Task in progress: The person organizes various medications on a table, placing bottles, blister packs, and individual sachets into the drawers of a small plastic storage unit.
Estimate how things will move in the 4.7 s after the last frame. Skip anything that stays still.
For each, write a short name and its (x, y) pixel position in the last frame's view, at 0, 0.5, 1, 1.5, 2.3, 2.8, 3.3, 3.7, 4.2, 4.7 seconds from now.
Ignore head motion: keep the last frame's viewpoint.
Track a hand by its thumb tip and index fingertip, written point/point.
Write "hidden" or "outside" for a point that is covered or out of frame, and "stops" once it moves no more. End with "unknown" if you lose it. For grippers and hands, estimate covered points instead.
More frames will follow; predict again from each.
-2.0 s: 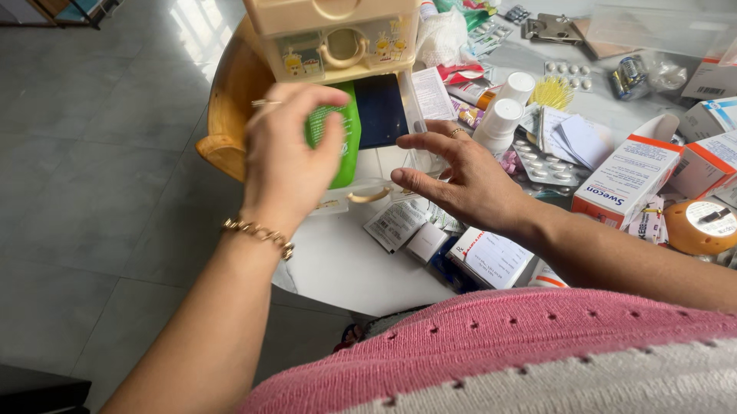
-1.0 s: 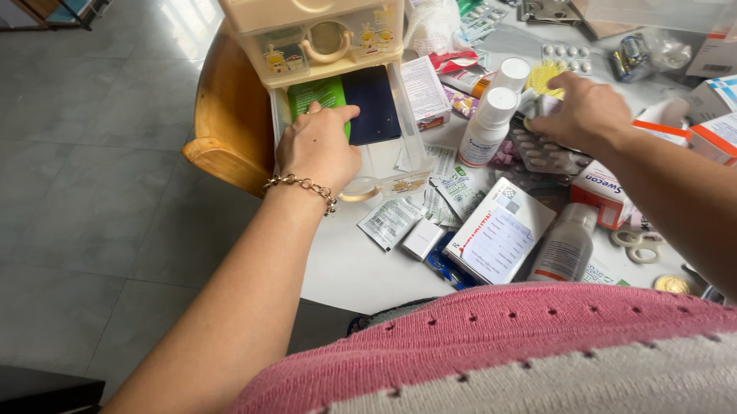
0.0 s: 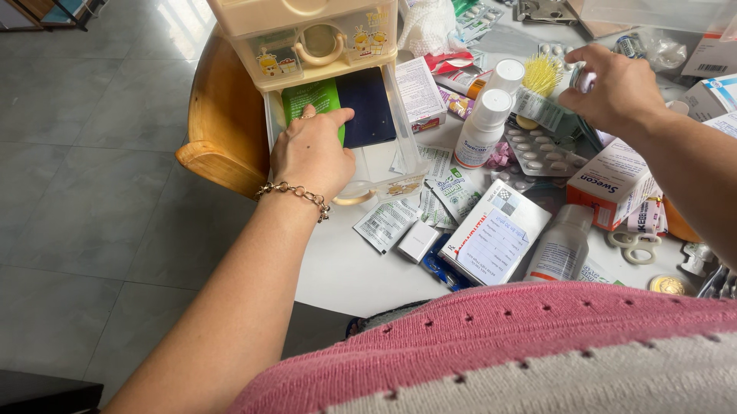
small white pack with black strips: hidden hidden hidden hidden (525, 111) (567, 17) (367, 159) (378, 170) stops
stack of paper notes with blue cover: (582, 121) (578, 117) (574, 113) (566, 110) (608, 114) (608, 114) (608, 114) (608, 114) (584, 99) (648, 69)
white and green sachet: (538, 109) (544, 94) (554, 70) stops
right hand: (561, 103)/(569, 67) (553, 115)/(561, 99) (568, 82)/(597, 86) (567, 72)/(583, 80) (515, 129)/(522, 105) (577, 49)/(581, 26) (389, 162)/(380, 157) (472, 99)/(455, 95) (586, 133)/(605, 83) (664, 67)/(669, 61)

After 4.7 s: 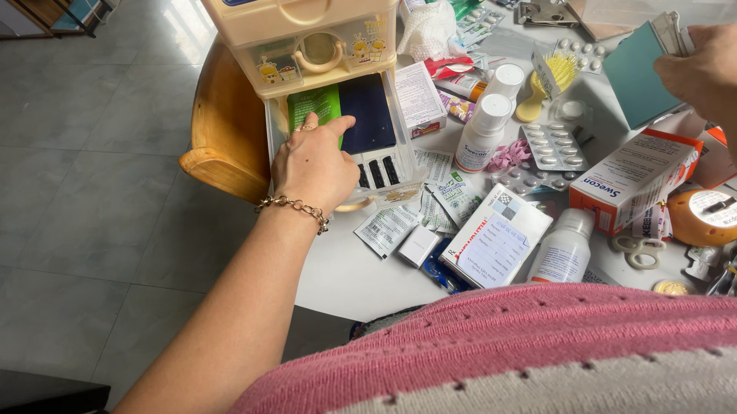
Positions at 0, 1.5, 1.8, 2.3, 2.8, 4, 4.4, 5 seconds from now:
stack of paper notes with blue cover: (645, 71) (646, 92) stops
white medicine bottle: (484, 132) (484, 132) (484, 132) (484, 132) (485, 133) (504, 123) stops
white medicine bottle: (503, 84) (503, 84) (503, 84) (503, 84) (510, 75) (531, 70) (512, 84) (512, 84)
silver blister pack of round pills: (532, 181) (535, 166) (555, 123) (573, 132) (597, 145) stops
right hand: (661, 70)/(667, 63) (548, 171)/(543, 128) (570, 138)/(562, 123) (494, 160)/(515, 67) (470, 129)/(487, 103) (486, 114)/(509, 91) (563, 63)/(594, 23) (593, 45)/(599, 44)

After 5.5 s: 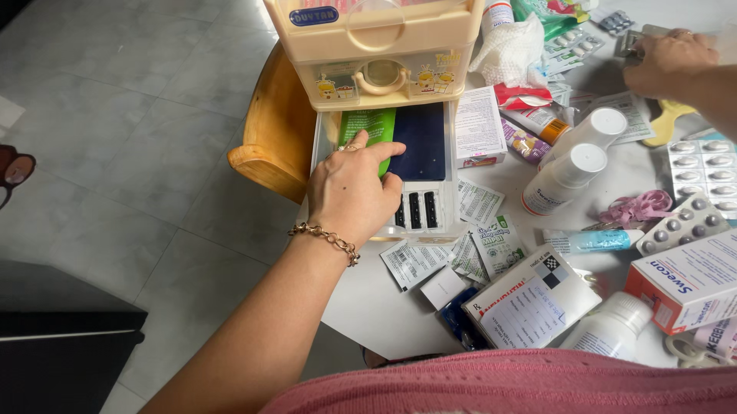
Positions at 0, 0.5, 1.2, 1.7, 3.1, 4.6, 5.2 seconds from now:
green pouch: (370, 129) (367, 128) (369, 130) (363, 128) (354, 149) (264, 173) (274, 181)
metal hole punch: (640, 44) (639, 52) (619, 68) outside (383, 187) (355, 172) (353, 156)
left hand: (385, 177)/(399, 147) (385, 177)/(397, 147) (387, 176)/(398, 147) (381, 181)/(395, 145) (364, 194)/(359, 164) (217, 161)/(243, 91) (222, 175)/(243, 104)
right hand: (631, 70)/(642, 50) (613, 103)/(632, 70) (615, 99)/(615, 80) outside (404, 216)/(381, 156) (378, 206)/(362, 166) (369, 187)/(367, 151)

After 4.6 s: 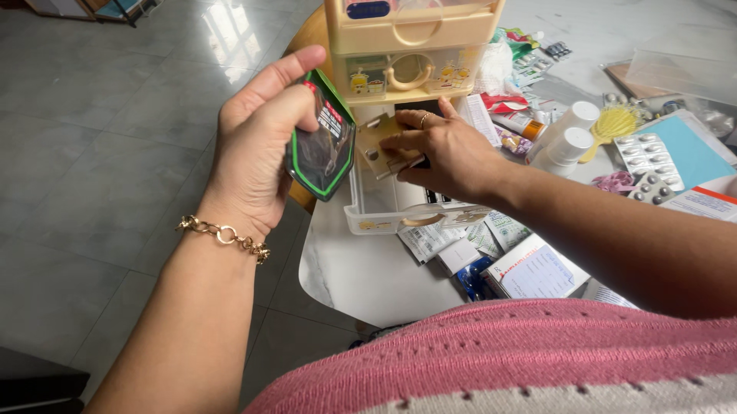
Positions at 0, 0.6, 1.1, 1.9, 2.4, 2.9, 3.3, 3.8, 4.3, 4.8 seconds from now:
green pouch: (322, 136) (331, 143) (392, 181) (413, 149) (427, 134) (413, 128) stops
metal hole punch: (383, 147) (377, 137) (369, 130) (358, 118) stops
white and orange Swecon box: (702, 205) (702, 205) (702, 205) (702, 205) (702, 205) (702, 205) (702, 205) (702, 205) (664, 210) (669, 211)
white Augmentin box with handwritten label: (537, 271) (537, 271) (537, 271) (537, 271) (537, 271) (537, 271) (509, 255) (516, 206) (536, 200) (518, 246)
blue blister pack: (474, 279) (474, 279) (474, 279) (474, 279) (474, 279) (474, 279) (474, 279) (476, 291) (465, 302) (465, 302)
clear plastic drawer with cream handle: (409, 170) (409, 170) (409, 170) (399, 162) (402, 159) (399, 150) stops
left hand: (314, 106)/(327, 55) (315, 119)/(326, 67) (400, 123)/(405, 92) (421, 178)/(397, 144) (434, 200)/(441, 135) (455, 189)/(429, 170) (505, 222)/(489, 218) (471, 264)/(472, 252) (524, 247)/(534, 174) (544, 245)/(514, 190)
right hand: (404, 176)/(389, 142) (395, 161)/(391, 131) (447, 133)/(443, 125) (469, 157)/(463, 150) (472, 160)/(464, 153) (582, 198)/(577, 181) (536, 289)/(503, 215) (576, 215)/(582, 143) (671, 209)/(719, 204) (665, 204)/(678, 216)

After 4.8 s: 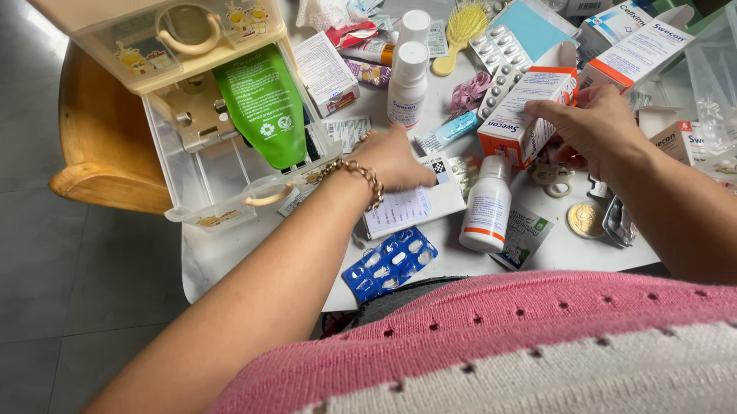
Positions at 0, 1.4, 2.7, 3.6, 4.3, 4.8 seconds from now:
white and orange Swecon box: (529, 115) (433, 53) (440, 73) stops
pink KEBEI strap keychain: hidden hidden (435, 69) (236, 159) (245, 187) (244, 171)
left hand: (431, 187)/(394, 137) (434, 91)/(410, 3) (466, 74)/(441, 29) (231, 174)/(222, 154) (228, 187)/(231, 174) (211, 155)/(217, 153)
right hand: (530, 107)/(548, 114) (418, 101)/(441, 42) (465, 61)/(447, 61) (338, 138)/(335, 140) (313, 159)/(312, 155) (314, 165)/(315, 137)

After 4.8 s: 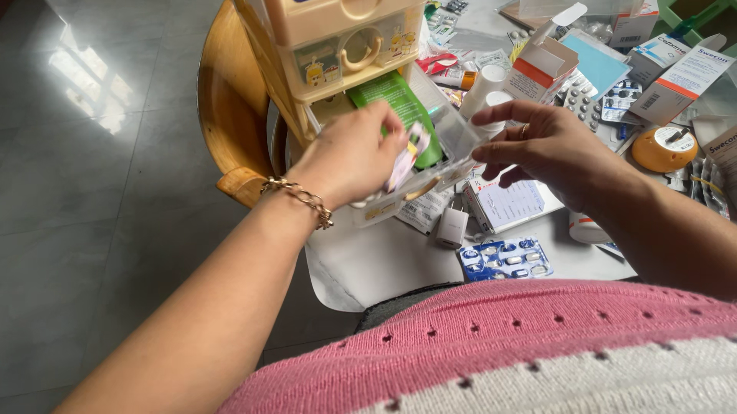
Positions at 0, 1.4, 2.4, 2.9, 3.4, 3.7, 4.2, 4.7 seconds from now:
stack of paper notes with blue cover: (597, 62) (597, 62) (597, 62) (600, 54) (585, 42) (562, 51) (587, 74) (587, 74)
pink KEBEI strap keychain: (405, 159) (412, 227) stops
silver blister pack of round pills: (582, 108) (589, 114) (640, 115) stops
left hand: (403, 137)/(396, 139) (505, 143)/(503, 129) (441, 106)/(438, 109) stops
right hand: (481, 151)/(473, 130) (574, 133)/(591, 109) (552, 108)/(552, 97) (554, 92)/(564, 75) (581, 73)/(600, 65) (568, 65)/(572, 54) (589, 53)/(595, 63) (587, 57)/(594, 68)

